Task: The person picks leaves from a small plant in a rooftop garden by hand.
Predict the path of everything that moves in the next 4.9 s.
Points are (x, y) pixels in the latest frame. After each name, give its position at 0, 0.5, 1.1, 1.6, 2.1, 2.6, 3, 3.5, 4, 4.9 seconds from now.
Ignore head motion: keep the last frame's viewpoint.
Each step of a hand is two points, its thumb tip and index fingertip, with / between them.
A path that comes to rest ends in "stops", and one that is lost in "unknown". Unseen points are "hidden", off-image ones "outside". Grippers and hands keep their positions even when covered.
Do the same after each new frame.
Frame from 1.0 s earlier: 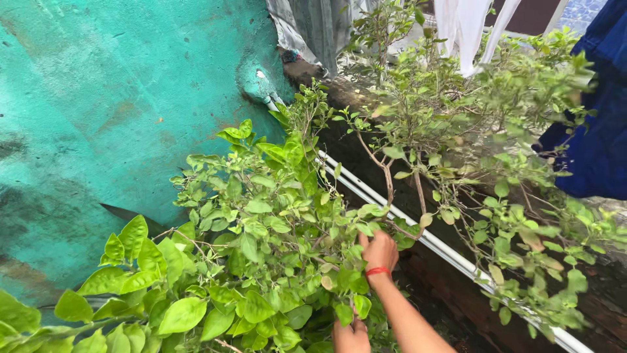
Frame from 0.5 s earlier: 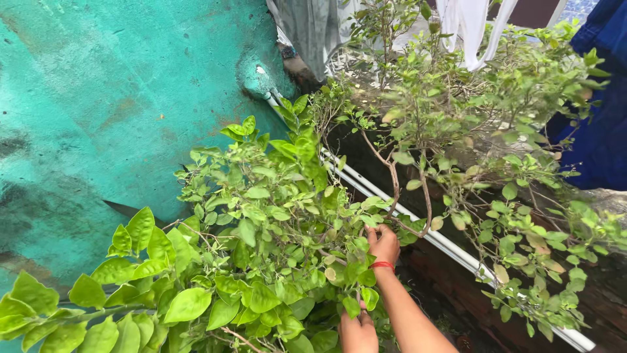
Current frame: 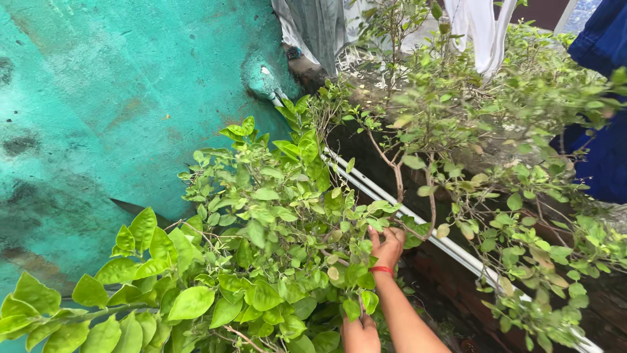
small-leaved tulsi branch: (289, 218) (289, 221) (287, 221) (290, 214) (310, 227) (318, 230) (231, 270) (220, 282) (222, 277) (227, 292)
left hand: (364, 316)/(360, 296) (365, 312)/(362, 297) (363, 312)/(360, 301) (362, 307)/(345, 288) (359, 306)/(340, 287) (360, 298)/(335, 276) (318, 291)/(294, 267) (303, 291)/(291, 284) (294, 294)/(289, 292) (293, 305)/(290, 305)
right hand: (371, 227)/(378, 232) (379, 229)/(382, 230) (381, 246)/(382, 242) (319, 229)/(318, 226) (307, 255)/(306, 251) (313, 254)/(311, 252) (317, 251)/(317, 254) (317, 258)/(314, 240) (287, 242)/(291, 231) (295, 234)/(297, 235)

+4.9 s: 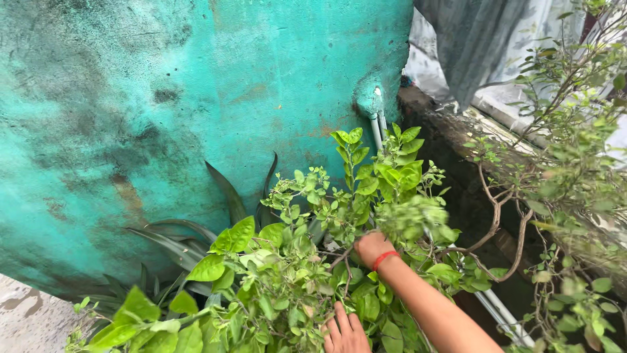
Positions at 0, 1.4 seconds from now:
small-leaved tulsi branch: (286, 282) (304, 289)

